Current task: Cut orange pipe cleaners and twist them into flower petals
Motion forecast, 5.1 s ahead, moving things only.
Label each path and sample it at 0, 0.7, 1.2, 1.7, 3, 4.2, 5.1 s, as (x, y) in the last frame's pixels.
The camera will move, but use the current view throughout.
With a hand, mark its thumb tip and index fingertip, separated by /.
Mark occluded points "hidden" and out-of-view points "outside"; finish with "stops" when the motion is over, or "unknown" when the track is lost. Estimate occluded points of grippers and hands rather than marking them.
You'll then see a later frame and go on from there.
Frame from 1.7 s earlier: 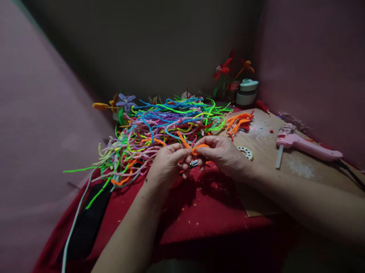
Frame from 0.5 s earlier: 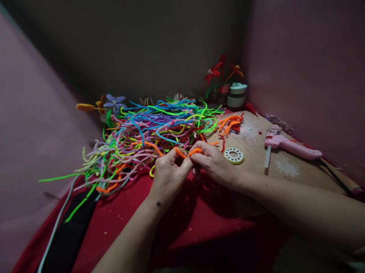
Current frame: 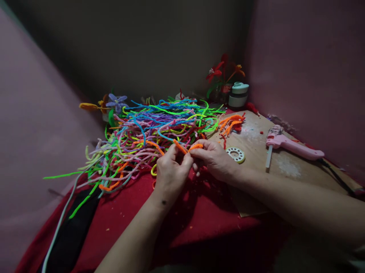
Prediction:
orange pipe cleaner petal: (189, 151) (190, 153) (190, 154) (188, 151) (188, 146) (192, 143) (197, 143)
left hand: (190, 155)/(190, 157) (188, 157)/(188, 161) (190, 160)/(192, 160) (191, 155)/(191, 156) (191, 149)/(190, 151) (192, 147)/(192, 150) (200, 152)/(196, 156)
right hand: (190, 153)/(192, 153) (192, 158)/(192, 157) (193, 161)/(193, 158) (190, 157)/(192, 156) (193, 139)/(192, 148) (192, 141)/(194, 150) (191, 142)/(197, 149)

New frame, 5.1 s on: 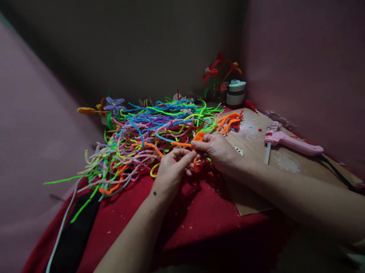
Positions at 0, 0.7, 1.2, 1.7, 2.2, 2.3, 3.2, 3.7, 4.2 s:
orange pipe cleaner petal: (194, 143) (197, 142) (191, 145) (186, 156) (184, 160) (184, 160) (183, 158) (183, 159) (184, 154)
left hand: (197, 152)/(194, 156) (197, 161)/(202, 160) (168, 146)/(168, 147) (187, 156)/(190, 158) (183, 150)/(181, 155) (183, 149)/(180, 156) (185, 151)/(185, 160) (181, 145)/(180, 159) (185, 150)/(184, 154)
right hand: (189, 143)/(195, 149) (191, 143)/(198, 149) (187, 147)/(188, 152) (182, 163)/(195, 167) (182, 163)/(196, 168) (182, 163)/(196, 168) (184, 162)/(194, 167) (185, 162)/(190, 165) (188, 159)/(190, 162)

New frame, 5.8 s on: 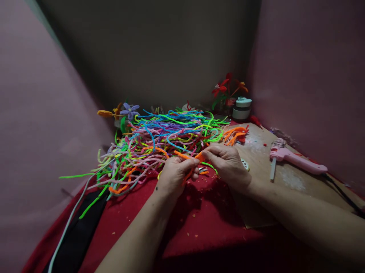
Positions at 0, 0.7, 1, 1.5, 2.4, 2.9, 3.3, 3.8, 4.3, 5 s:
orange pipe cleaner petal: (196, 159) (195, 154) (198, 155) (198, 153) (198, 153) (200, 156) (198, 156) (201, 157) (197, 159) (203, 153)
left hand: (202, 162)/(199, 167) (198, 158)/(198, 161) (200, 160)/(200, 162) (200, 159)/(195, 156) (199, 157)/(195, 155) (198, 165)/(202, 163) (194, 157)/(196, 165) (197, 164)/(196, 169) (189, 154)/(198, 165) (195, 164)/(198, 166)
right hand: (202, 153)/(201, 160) (199, 151)/(198, 159) (197, 155)/(200, 163) (197, 156)/(200, 159) (199, 159)/(200, 161) (199, 158)/(201, 161) (199, 157)/(197, 159) (201, 161)/(201, 165) (200, 163)/(199, 166) (197, 156)/(198, 161)

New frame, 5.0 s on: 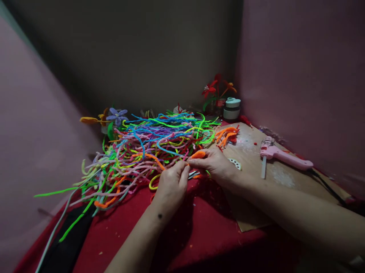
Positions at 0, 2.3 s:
orange pipe cleaner petal: (195, 157) (218, 119)
left hand: (188, 169)/(191, 171) (215, 127)/(212, 133)
right hand: (189, 161)/(190, 166) (186, 223)/(187, 230)

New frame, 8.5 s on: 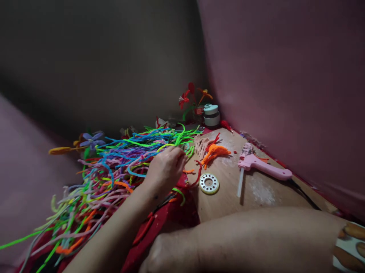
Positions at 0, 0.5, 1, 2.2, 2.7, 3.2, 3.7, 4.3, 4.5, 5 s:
long orange pipe cleaner: (128, 187) (128, 187) (134, 202) (156, 176) (157, 173) (158, 172) (156, 177) (149, 175) (161, 163) (158, 170)
left hand: (185, 157)/(184, 160) (96, 190)/(99, 189) (111, 189)/(117, 186) (137, 206)/(141, 205) (127, 207)/(136, 212) (119, 216)/(130, 212) (112, 219)/(119, 223) (131, 213)/(137, 221) (140, 216)/(144, 225) (137, 218)/(138, 229)
right hand: outside outside outside (154, 173)/(151, 177) (163, 165)/(157, 168) (175, 152)/(173, 152) (175, 149)/(172, 152) (139, 206)/(142, 198) (137, 213)/(141, 212) (139, 212)/(143, 214)

